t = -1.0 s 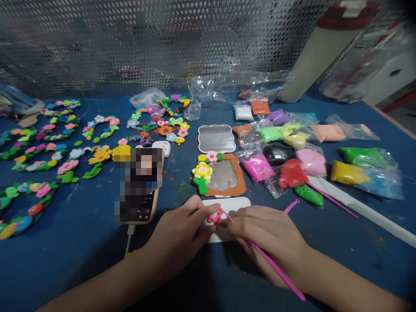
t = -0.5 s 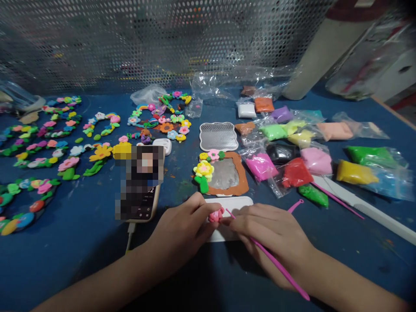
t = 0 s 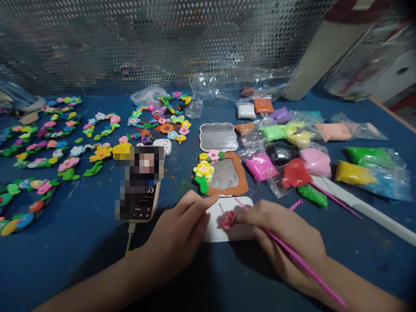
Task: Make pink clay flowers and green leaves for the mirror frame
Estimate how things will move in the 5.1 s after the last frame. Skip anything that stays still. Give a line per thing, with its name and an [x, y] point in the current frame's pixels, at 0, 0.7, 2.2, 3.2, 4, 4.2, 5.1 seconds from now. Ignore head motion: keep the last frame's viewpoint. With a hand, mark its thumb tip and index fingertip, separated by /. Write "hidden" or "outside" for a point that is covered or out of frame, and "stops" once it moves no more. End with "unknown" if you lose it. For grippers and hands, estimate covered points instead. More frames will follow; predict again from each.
pink sculpting tool with a needle tip: [291, 253] [293, 220] [263, 250] [269, 238] [263, 243] [262, 245] [266, 232]
pink clay flower: [228, 219] [250, 225] [223, 220] [220, 224] [222, 218] [222, 218] [222, 225]
small light pink clay lump: hidden [207, 214] [220, 234] hidden [220, 231] [220, 232] hidden
left hand: [207, 217]/[220, 200] [207, 217]/[217, 215] [225, 236]/[228, 241] [223, 232]/[221, 221] [219, 233]/[224, 234] [220, 233]/[224, 237] [218, 229]/[219, 215]
right hand: [250, 226]/[235, 229] [258, 219]/[255, 211] [230, 239]/[226, 238] [230, 232]/[223, 227] [229, 234]/[225, 234] [229, 235]/[226, 239] [231, 227]/[220, 223]

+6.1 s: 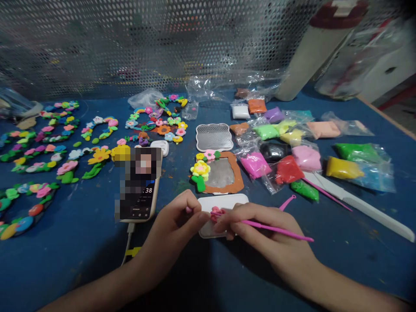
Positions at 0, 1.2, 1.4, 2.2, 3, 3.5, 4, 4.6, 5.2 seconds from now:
pink sculpting tool with a needle tip: [266, 227] [264, 226] [262, 220] [266, 207] [262, 200] [258, 205] [259, 202] [255, 208] [265, 200]
left hand: [208, 209]/[199, 228] [215, 215]/[215, 223] [216, 215]/[217, 218] [224, 219]/[218, 208] [223, 217]/[218, 210] [222, 216]/[217, 210] [222, 216]/[218, 210] [222, 215]/[217, 210] [224, 220]/[219, 209]
right hand: [232, 226]/[222, 232] [232, 224]/[216, 221] [233, 221]/[221, 222] [239, 205]/[235, 212] [239, 201]/[242, 213] [236, 206]/[240, 219] [238, 201]/[240, 215] [233, 206]/[238, 219] [243, 199]/[246, 212]

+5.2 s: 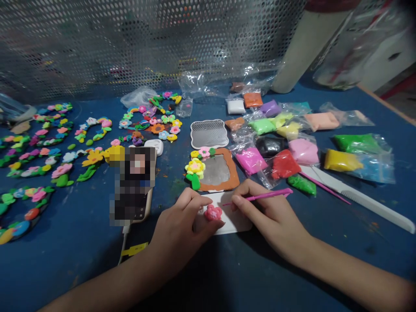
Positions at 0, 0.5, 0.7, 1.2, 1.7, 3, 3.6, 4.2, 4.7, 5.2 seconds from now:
pink sculpting tool with a needle tip: [257, 198] [250, 203] [250, 203] [247, 218] [272, 197] [259, 216] [259, 230] [252, 239] [259, 221] [257, 233]
small light pink clay lump: hidden hidden hidden hidden hidden hidden [210, 220] [212, 229] [203, 222] [195, 215]
left hand: [217, 219]/[212, 207] [215, 218]/[213, 210] [215, 217]/[212, 209] [214, 217]/[213, 208] [214, 225]/[212, 201] [215, 219]/[216, 207] [207, 218]/[216, 215] [213, 230]/[216, 232] [207, 218]/[213, 216] [201, 220]/[209, 218]
right hand: [234, 196]/[239, 210] [226, 203]/[226, 215] [227, 203]/[229, 217] [227, 213]/[222, 221] [242, 189]/[232, 195] [233, 206]/[228, 221] [227, 222]/[221, 221] [221, 231]/[217, 233] [224, 221]/[220, 220] [222, 225]/[207, 226]

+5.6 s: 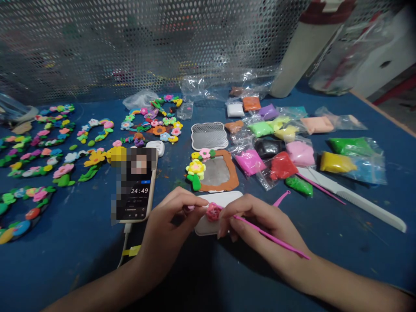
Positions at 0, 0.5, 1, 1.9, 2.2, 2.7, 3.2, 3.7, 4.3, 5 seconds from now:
pink sculpting tool with a needle tip: [262, 232] [263, 227] [260, 229] [262, 227] [264, 197] [255, 201] [253, 202] [252, 202] [249, 204] [278, 187]
left hand: [204, 207]/[210, 209] [209, 215]/[211, 218] [208, 215]/[207, 220] [207, 206]/[208, 204] [208, 209]/[209, 201] [217, 219]/[214, 204] [217, 216]/[215, 207] [217, 216]/[214, 207] [217, 216]/[213, 210] [209, 215]/[212, 197]
right hand: [232, 220]/[223, 225] [231, 221]/[229, 235] [227, 219]/[222, 233] [228, 215]/[221, 215] [235, 204]/[234, 211] [234, 205]/[227, 215] [232, 206]/[227, 216] [232, 206]/[230, 218] [229, 206]/[227, 219] [251, 184]/[246, 192]

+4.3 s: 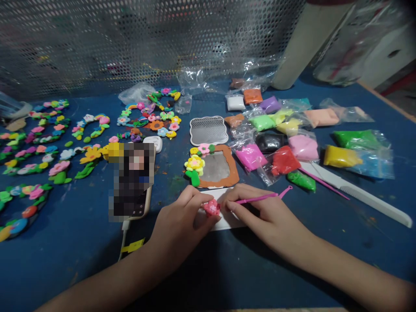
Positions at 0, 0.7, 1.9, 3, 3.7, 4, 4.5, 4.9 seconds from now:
pink sculpting tool with a needle tip: [250, 200] [280, 182] [251, 206] [251, 227] [255, 213] [262, 209] [269, 227] [261, 215]
left hand: [215, 212]/[212, 206] [208, 212]/[211, 194] [215, 218]/[213, 210] [206, 217]/[218, 210] [209, 219]/[217, 212] [209, 220]/[218, 206] [202, 214]/[213, 209] [206, 217]/[212, 213]
right hand: [228, 202]/[226, 216] [252, 179]/[246, 188] [233, 208]/[236, 219] [234, 226]/[229, 234] [234, 212]/[233, 221] [239, 207]/[241, 219] [238, 225]/[230, 225] [235, 217]/[229, 219]

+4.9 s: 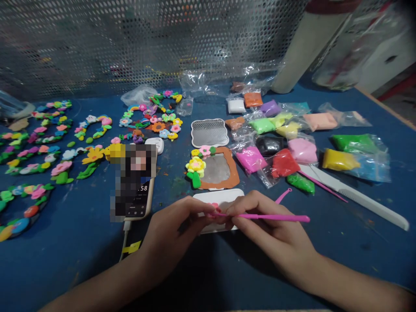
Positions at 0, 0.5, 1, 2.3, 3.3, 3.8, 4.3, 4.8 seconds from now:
pink sculpting tool with a needle tip: [261, 217] [254, 205] [247, 206] [242, 209] [254, 201] [253, 200] [253, 199] [251, 204]
left hand: [207, 218]/[214, 215] [209, 222]/[216, 223] [210, 223]/[219, 225] [216, 232]/[223, 235] [207, 211]/[213, 212] [206, 213]/[211, 216] [207, 213]/[211, 214] [210, 214]/[210, 216]
right hand: [236, 218]/[231, 220] [234, 211]/[235, 221] [233, 213]/[237, 226] [229, 214]/[233, 224] [233, 207]/[230, 214] [233, 208]/[229, 213] [234, 207]/[231, 213] [231, 210]/[231, 220]

